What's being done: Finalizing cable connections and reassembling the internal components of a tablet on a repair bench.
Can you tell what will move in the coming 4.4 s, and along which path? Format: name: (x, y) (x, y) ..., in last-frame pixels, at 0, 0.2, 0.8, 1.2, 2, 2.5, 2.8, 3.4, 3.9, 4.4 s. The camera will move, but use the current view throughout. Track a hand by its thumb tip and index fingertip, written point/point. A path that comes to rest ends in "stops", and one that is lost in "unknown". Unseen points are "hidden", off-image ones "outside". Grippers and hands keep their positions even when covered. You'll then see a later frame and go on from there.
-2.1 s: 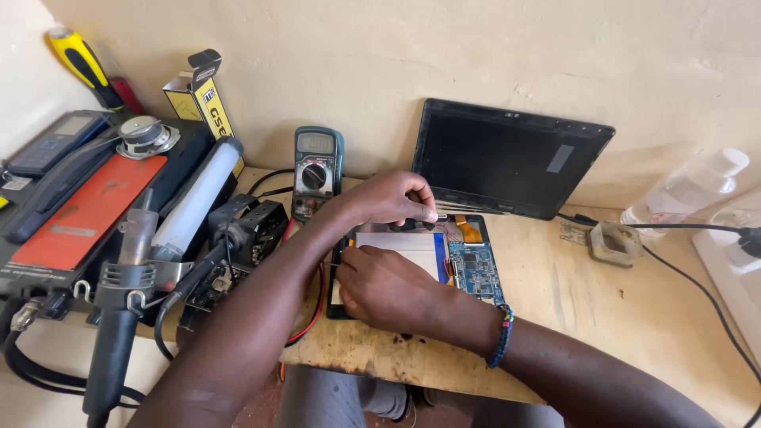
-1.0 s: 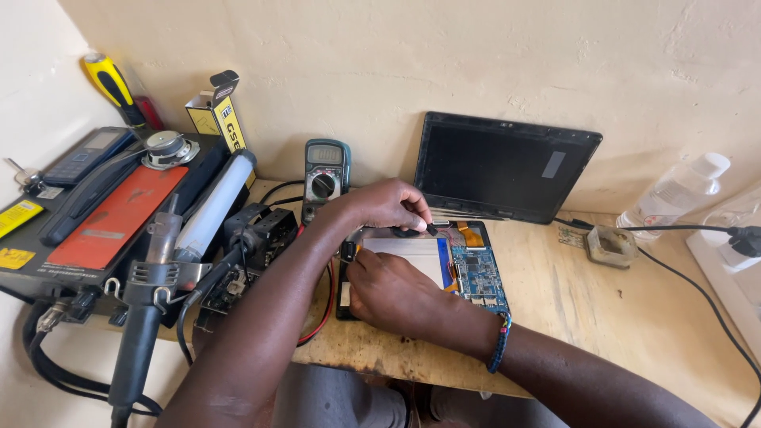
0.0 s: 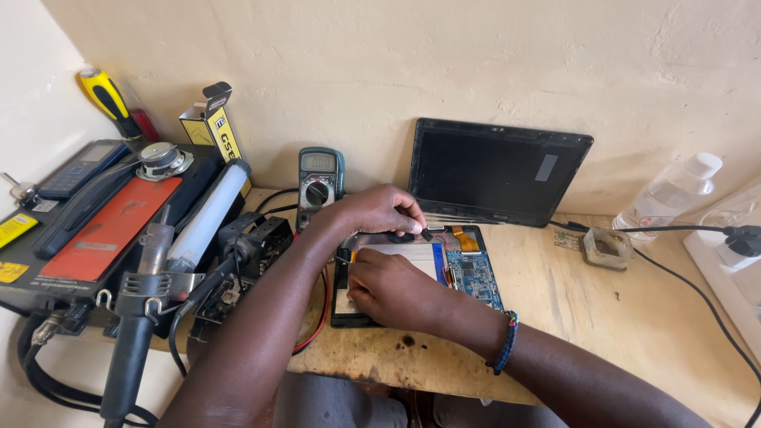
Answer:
small piece of black tape: (345, 256) (345, 255) (345, 255) (345, 255) (356, 271) (360, 268) (370, 245) (501, 229) (513, 233) hidden
green-handled screwdriver: hidden hidden hidden hidden hidden hidden (401, 282) (564, 252) (565, 261) (465, 207)
right hand: (352, 288)/(360, 292) (350, 285)/(360, 291) (351, 279)/(360, 286) (353, 284)/(360, 288) (364, 267)/(359, 272) (372, 256)/(364, 262) (375, 242)/(370, 248) (506, 219)/(504, 225) (498, 241)/(495, 242) (469, 232)/(461, 233)

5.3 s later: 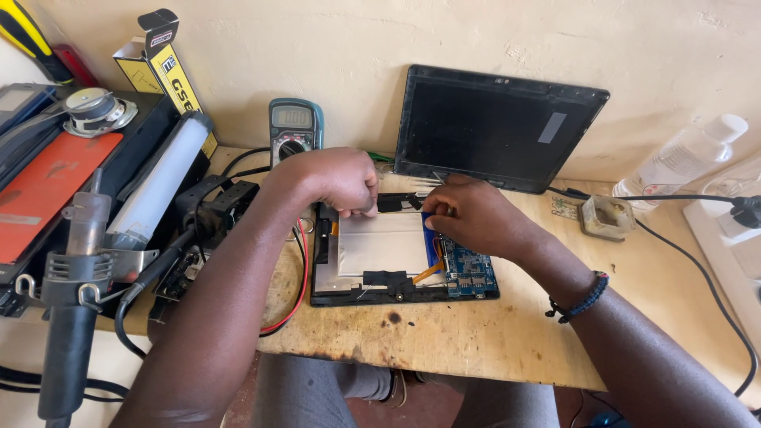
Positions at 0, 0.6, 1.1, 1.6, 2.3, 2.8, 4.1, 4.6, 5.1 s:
silver battery with blue edge: (385, 244) (385, 244) (385, 244) (385, 244) (385, 244) (385, 244) (378, 248) (365, 237) (371, 231)
green-handled screwdriver: hidden hidden hidden (509, 247) hidden hidden (521, 242) (524, 247) (524, 251)
left hand: (365, 216)/(359, 218) (366, 239)/(362, 218) (377, 225)/(365, 223) (381, 232)/(366, 224) (390, 243)/(367, 225) (400, 220)/(373, 224) (399, 218)/(401, 211) (378, 209)/(385, 200) (401, 207)/(406, 195)
right hand: (435, 217)/(425, 210) (430, 229)/(421, 208) (428, 230)/(418, 212) (441, 215)/(432, 204) (422, 280)/(421, 215) (421, 285)/(421, 216) (453, 219)/(447, 219) (453, 240)/(448, 235) (447, 238)/(445, 241)

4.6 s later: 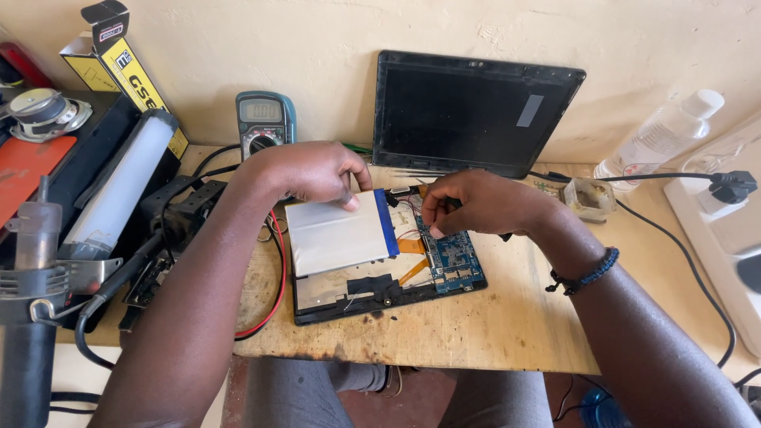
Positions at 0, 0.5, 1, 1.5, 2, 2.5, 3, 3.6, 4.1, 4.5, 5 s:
silver battery with blue edge: (340, 233) (346, 227) (337, 236) (321, 214) stops
left hand: (355, 203)/(362, 194) (378, 200)/(383, 187) (390, 260)/(391, 223) (415, 244)/(406, 245) (416, 229)/(397, 242) (413, 231)/(401, 244) (413, 239)/(399, 237) (421, 236)/(409, 245) (417, 229)/(406, 233) (420, 228)/(406, 231) (423, 234)/(408, 240)
right hand: (432, 231)/(427, 227) (425, 229)/(423, 233) (418, 238)/(434, 247) (421, 231)/(427, 241) (437, 231)/(432, 232) (426, 235)/(424, 240) (443, 224)/(440, 225) (451, 233)/(453, 229) stops

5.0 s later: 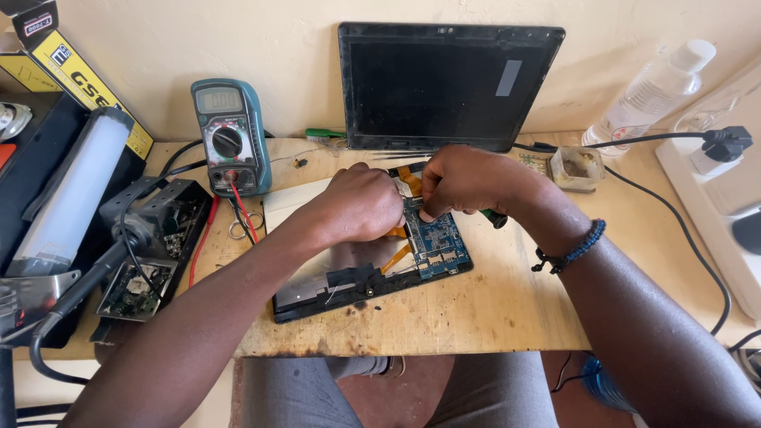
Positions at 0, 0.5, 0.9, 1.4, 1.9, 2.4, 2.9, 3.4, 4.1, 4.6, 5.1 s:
left hand: (401, 218)/(388, 225) (400, 214)/(388, 222) (395, 213)/(384, 220) (397, 218)/(387, 223) (394, 208)/(385, 222) (396, 216)/(391, 227) (392, 223)/(385, 230) (401, 223)/(392, 228) (392, 231)/(391, 231) stops
right hand: (428, 217)/(428, 210) (426, 215)/(426, 209) (426, 216)/(427, 209) (427, 215)/(426, 210) (425, 215)/(426, 209) (425, 214)/(426, 209) (424, 219)/(427, 214) (416, 221)/(427, 219) (419, 218)/(425, 219) (422, 215)/(425, 218) (412, 217)/(424, 218)

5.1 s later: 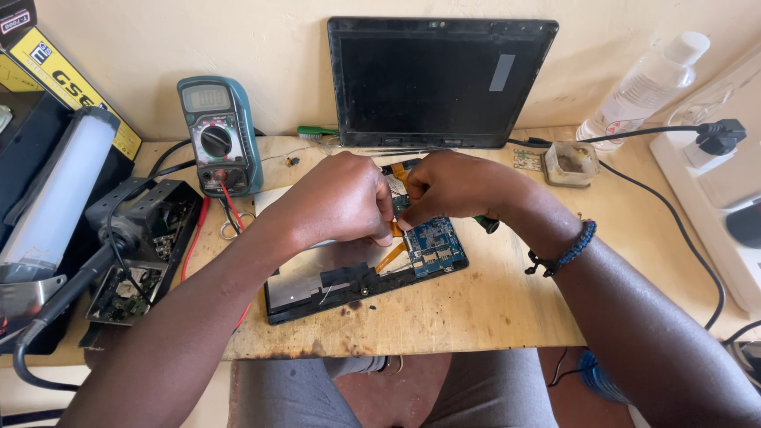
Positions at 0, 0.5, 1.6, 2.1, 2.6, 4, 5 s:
silver battery with blue edge: (270, 199) (270, 199) (302, 220) (304, 219) (303, 223) (326, 240) (328, 239)
small piece of black tape: hidden hidden (452, 175) (452, 175) (452, 175) (452, 175) (383, 159)
green-handled screwdriver: (486, 222) (479, 227) (503, 190) (495, 201) (494, 203) (522, 180) (454, 207)
left hand: (385, 234)/(385, 233) (386, 242)/(386, 228) (325, 177)/(333, 181) (331, 189)/(330, 181) (332, 227)/(322, 199) (342, 208)/(349, 197) (383, 179)/(383, 168)
right hand: (406, 215)/(419, 215) (397, 222)/(416, 218) (434, 155)/(429, 153) (418, 186)/(419, 173) (418, 188)/(418, 173) (453, 148)/(448, 146) (386, 159)/(391, 160)

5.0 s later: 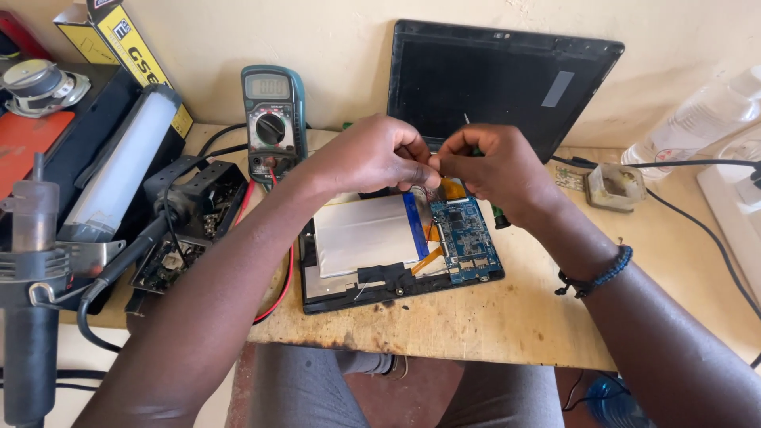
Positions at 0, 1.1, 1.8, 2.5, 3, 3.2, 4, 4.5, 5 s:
small piece of black tape: (433, 162) (421, 160) (351, 188) (337, 198) (340, 196) (340, 196) (333, 197) hidden hidden
green-handled screwdriver: (499, 216) (488, 216) (435, 211) (422, 218) (423, 213) (424, 214) hidden hidden hidden
left hand: (433, 181)/(433, 171) (411, 166)/(410, 167) (339, 187)/(333, 195) (306, 217)/(338, 196) (321, 215)/(340, 194) (318, 217)/(329, 194) (318, 180)/(330, 186) (338, 177)/(341, 168) (332, 182)/(338, 185)
right hand: (437, 162)/(440, 163) (438, 158)/(431, 159) (360, 176)/(354, 180) (339, 189)/(347, 194) (343, 191)/(358, 192) (342, 194)/(356, 193) (334, 197)/(351, 195) (341, 199)/(361, 197) (336, 203)/(364, 200)

